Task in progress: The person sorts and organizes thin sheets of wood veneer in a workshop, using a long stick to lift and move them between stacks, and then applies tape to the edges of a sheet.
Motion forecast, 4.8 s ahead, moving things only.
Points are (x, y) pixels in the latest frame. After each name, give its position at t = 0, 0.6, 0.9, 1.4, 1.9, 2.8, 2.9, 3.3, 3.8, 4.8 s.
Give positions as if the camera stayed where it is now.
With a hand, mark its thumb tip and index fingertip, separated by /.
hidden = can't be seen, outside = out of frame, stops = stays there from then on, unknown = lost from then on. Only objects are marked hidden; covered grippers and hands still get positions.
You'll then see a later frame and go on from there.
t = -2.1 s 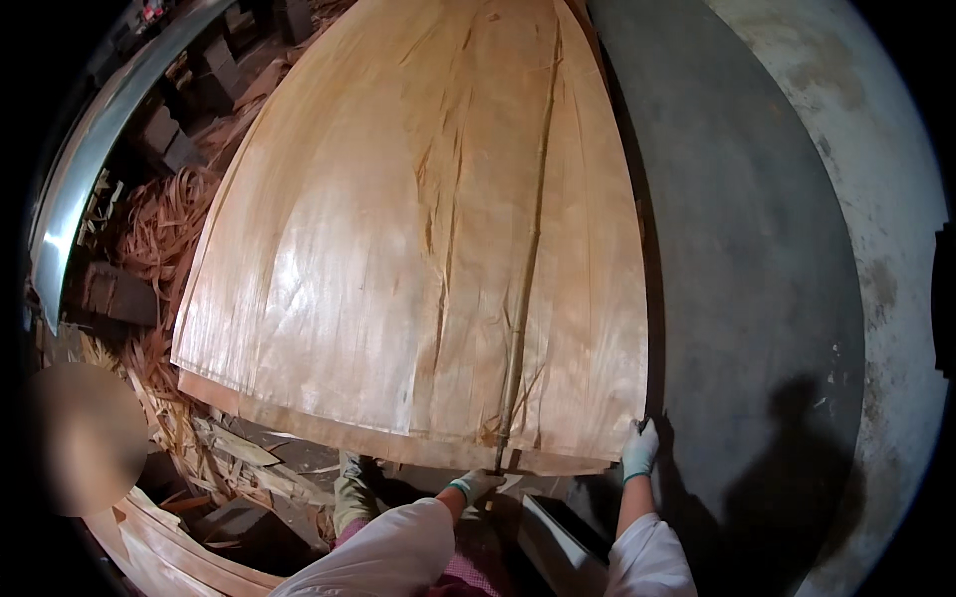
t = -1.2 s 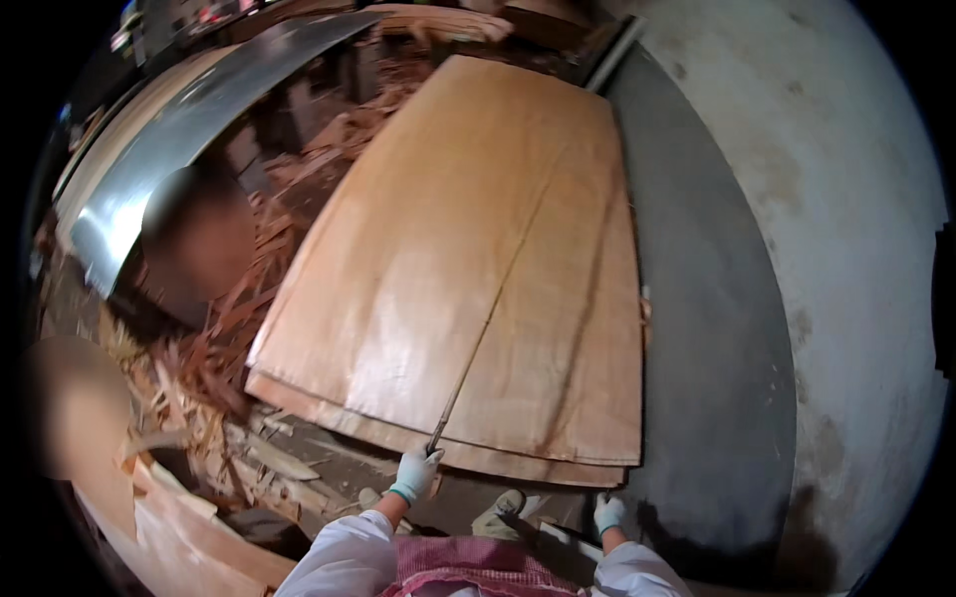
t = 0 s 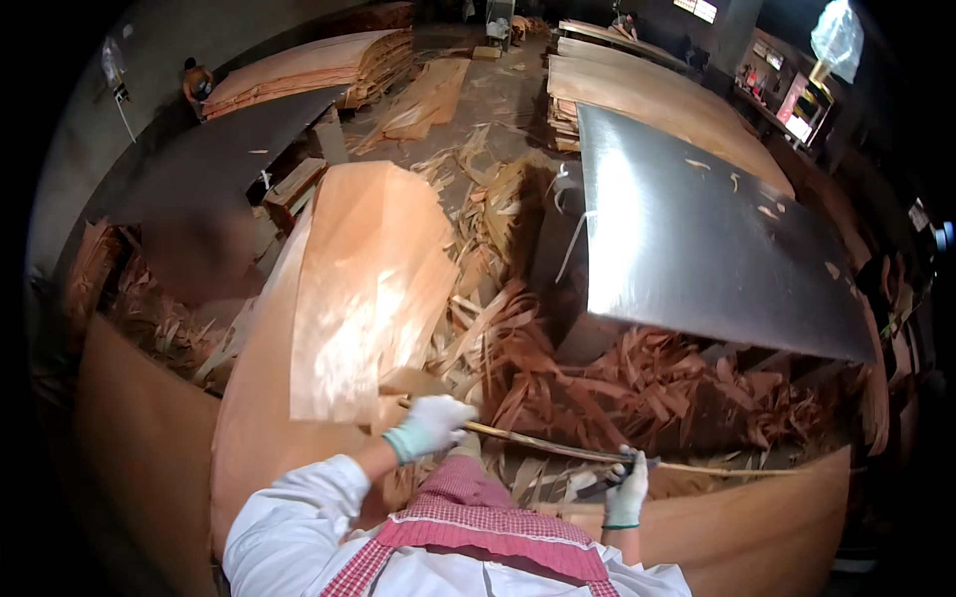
long bamboo stick: (635, 461) (628, 203) (579, 125) (550, 91) (571, 82) (597, 53) (587, 57) (603, 61) stops
large pale veneer sheet: (657, 104) (657, 104) (657, 104) (657, 104) (657, 104) (657, 104) (657, 104) (657, 104) (657, 104) (592, 68)
small dark knife: (612, 478) (576, 191) (539, 120) (522, 80) (539, 69) (558, 56) (560, 56) (563, 57) (554, 52) (555, 56)
left hand: (464, 434)/(468, 420) (452, 162)/(457, 153) (434, 111)/(438, 103) (449, 98)/(448, 97) (489, 73)/(489, 73) (541, 50)/(537, 51) (544, 51)/(541, 52) (552, 56)/(550, 56) (553, 50)/(553, 51) (552, 60)/(550, 58)
right hand: (643, 453)/(634, 450) (591, 173)/(587, 174) (543, 112)/(538, 113) (527, 75)/(521, 76) (551, 67)/(551, 68) (564, 54)/(560, 58) (567, 54)/(562, 58) (568, 55)/(565, 59) (561, 54)/(557, 55) (559, 58)/(555, 60)

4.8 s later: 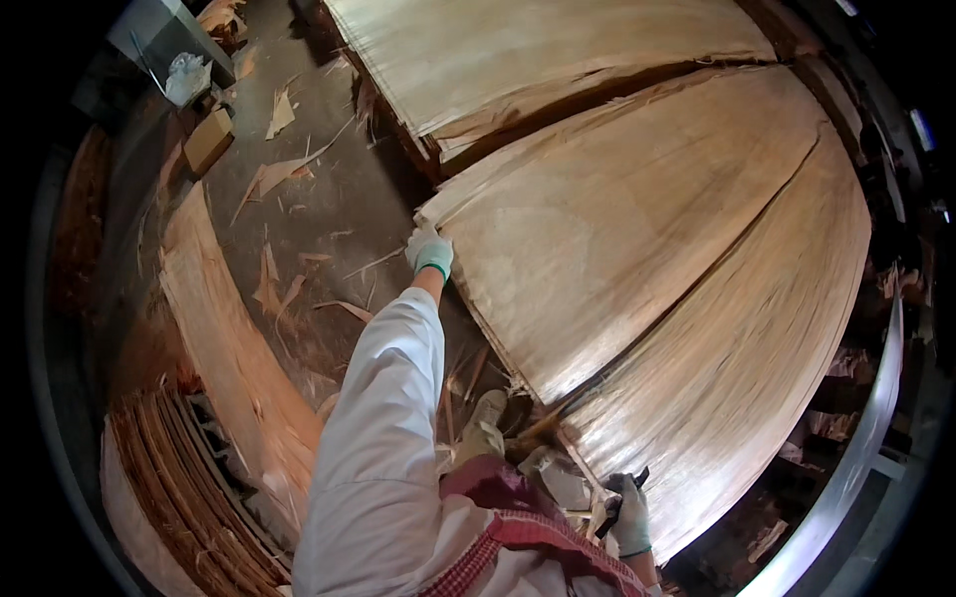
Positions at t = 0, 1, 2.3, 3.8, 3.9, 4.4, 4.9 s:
long bamboo stick: (702, 281) (702, 281) (513, 392) hidden hidden hidden hidden
large pale veneer sheet: (657, 261) (662, 263) (710, 280) (791, 478) (793, 484) (803, 503) (808, 506)
small dark knife: (623, 501) (611, 485) (648, 443) outside outside outside outside
left hand: (447, 238)/(426, 223) (455, 220)/(450, 212) (539, 423)/(532, 426) (658, 587)/(670, 574) (663, 585)/(678, 581) (727, 578)/(730, 565) (753, 590)/(758, 583)
right hand: (630, 477)/(613, 480) (610, 463)/(596, 467) (642, 438)/(640, 439) outside outside outside outside

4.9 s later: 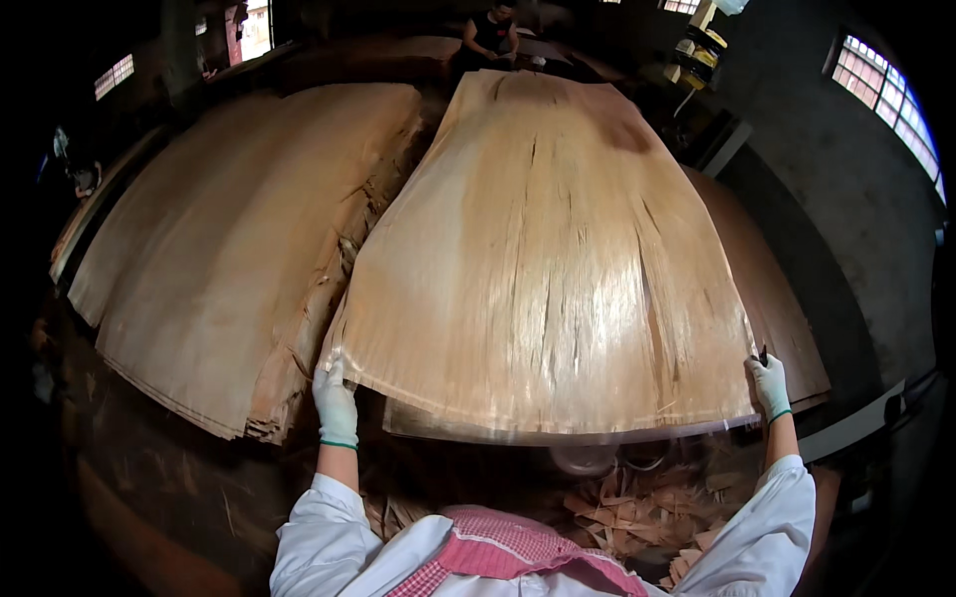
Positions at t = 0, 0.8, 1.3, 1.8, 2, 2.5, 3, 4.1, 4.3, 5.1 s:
long bamboo stick: hidden hidden hidden hidden (723, 448) (773, 373) (737, 295) (677, 285) (632, 296) (618, 301)
large pale veneer sheet: (545, 246) (620, 261) (606, 261) (623, 283) (607, 297) (609, 308) (601, 268) (571, 284) stops
small dark knife: (763, 357) (759, 381) (741, 396) (739, 419) hidden hidden hidden hidden hidden hidden
left hand: (339, 361)/(341, 349) (424, 435)/(414, 426) (425, 431)/(413, 424) (424, 440)/(416, 437) (421, 436)/(410, 431) (415, 431)/(407, 429) (413, 443)/(408, 442) (624, 424)/(612, 417) (653, 398)/(649, 407) (636, 414)/(633, 420)
right hand: (750, 363)/(751, 369) (754, 383)/(757, 383) (738, 399)/(745, 396) (729, 420)/(742, 415) (725, 451)/(735, 441) (779, 456)/(785, 451) (744, 449)/(748, 451) (687, 440)/(685, 439) (646, 450)/(636, 453) outside

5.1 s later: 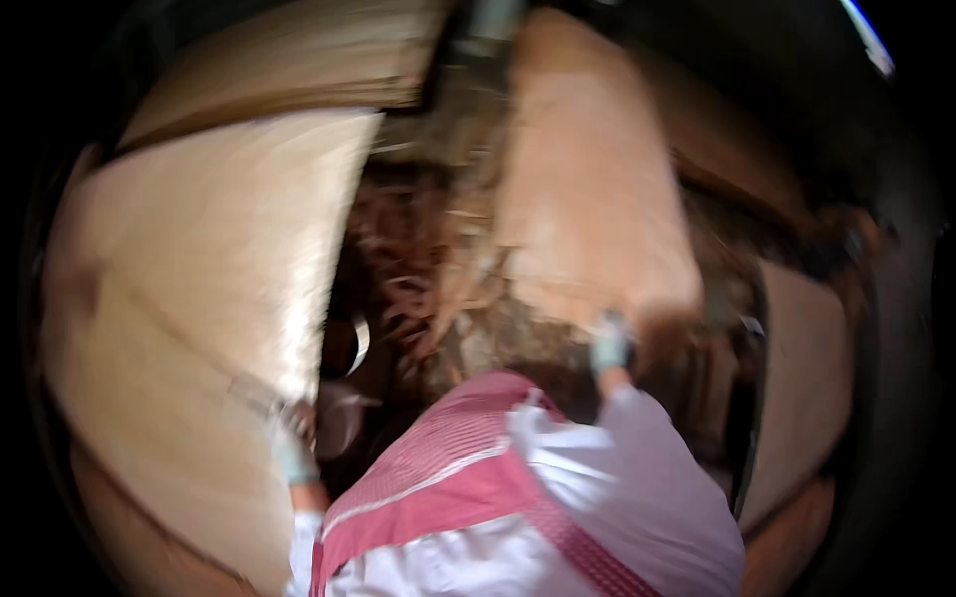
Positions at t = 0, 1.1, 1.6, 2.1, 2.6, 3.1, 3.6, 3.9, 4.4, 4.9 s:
long bamboo stick: (187, 343) (167, 382) (179, 386) (172, 372) (181, 390) (195, 282) (176, 236) (178, 227) (202, 250) (202, 250)
large pale veneer sheet: (202, 313) (202, 313) (185, 345) (181, 337) (181, 329) stops
narrow pinkish veneer piece: (597, 194) (597, 194) (597, 194) (597, 194) (597, 194) (597, 194) (597, 194) (597, 194) (597, 194) (625, 227)
small dark knife: hidden (376, 226) (375, 196) (368, 201) (375, 220) (353, 318) (358, 245) (329, 226) (544, 273) (700, 318)
left hand: (287, 394)/(297, 390) (340, 536)/(352, 533) (314, 533)/(321, 524) (313, 521)/(316, 518) (314, 512)/(336, 507) (431, 352)/(440, 348) (293, 446)/(282, 442) (306, 457)/(288, 455) (299, 462)/(279, 456) (376, 402)/(360, 384)
right hand: (609, 322)/(611, 323) (369, 238)/(373, 239) (359, 208)/(363, 210) (355, 218)/(356, 205) (381, 218)/(384, 223) (350, 332)/(353, 320) (364, 253)/(356, 236) (337, 230)/(334, 216) (458, 319)/(465, 318) (700, 318)/(703, 318)

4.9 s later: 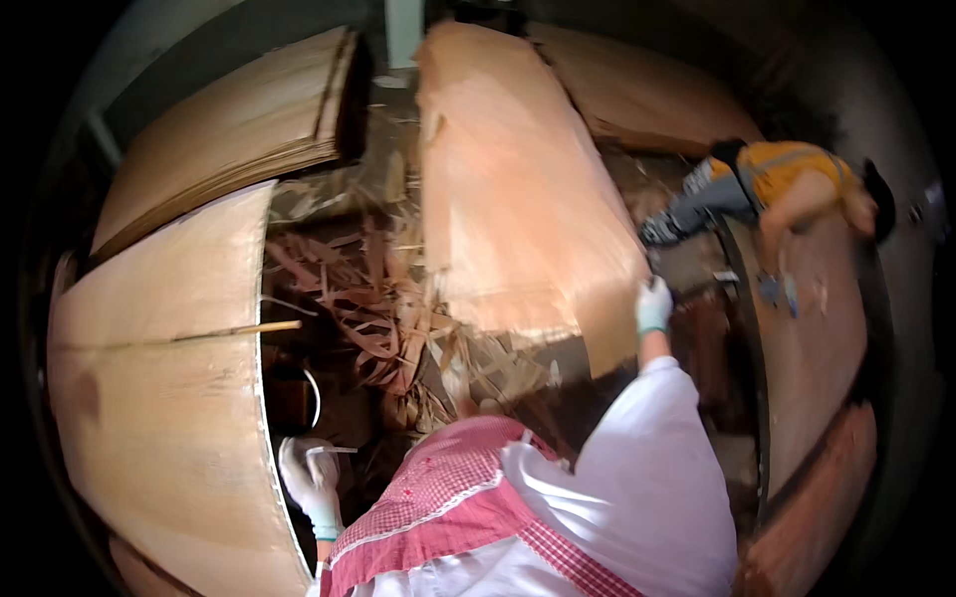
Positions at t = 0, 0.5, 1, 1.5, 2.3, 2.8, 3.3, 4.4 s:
narrow pinkish veneer piece: (545, 209) (505, 166) (464, 225) (234, 293) (120, 545) (147, 559) (104, 477) (221, 478)
small dark knife: (651, 279) (609, 298) (447, 365) hidden hidden hidden hidden outside
left hand: (312, 451)/(296, 438) (384, 489)/(367, 483) (379, 548)/(367, 543) outside outside unknown
right hand: (650, 280)/(657, 278) (645, 261)/(645, 254) (503, 230)/(508, 200) unknown

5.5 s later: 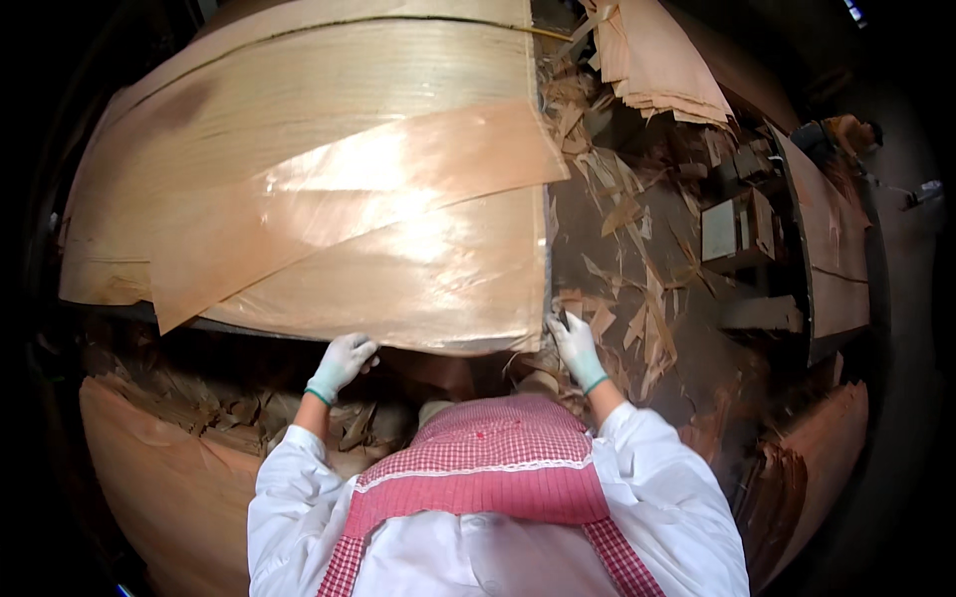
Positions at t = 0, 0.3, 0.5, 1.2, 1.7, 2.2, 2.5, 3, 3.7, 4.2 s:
long bamboo stick: (321, 27) (321, 27) (321, 27) (321, 27) (321, 27) (413, 20) (399, 20) outside stops
narrow pinkish veneer piece: (351, 194) (363, 183) (379, 174) (436, 151) stops
small dark knife: (562, 318) (655, 316) (681, 307) (695, 206) (565, 27) (551, 32) (530, 30) (564, 26) (581, 32) (537, 87)
white tape strip: hidden hidden hidden hidden hidden (532, 33) (527, 35) (555, 37) (556, 68) (536, 107)
left hand: (373, 345)/(373, 355) (245, 304)/(236, 301) (418, 192)/(408, 183) (547, 128)/(542, 123) (599, 117)/(590, 120) (555, 41)/(553, 48) (519, 38)/(516, 45) (594, 57)/(572, 67) (536, 103)/(536, 105) (540, 120)/(536, 127)
right hand: (552, 321)/(550, 321) (648, 314)/(643, 319) (674, 299)/(665, 308) (685, 201)/(681, 208) (561, 27)/(558, 30) (534, 32)/(535, 36) (533, 33)/(526, 33) (569, 29)/(563, 33) (578, 38)/(574, 38) (532, 90)/(533, 92)

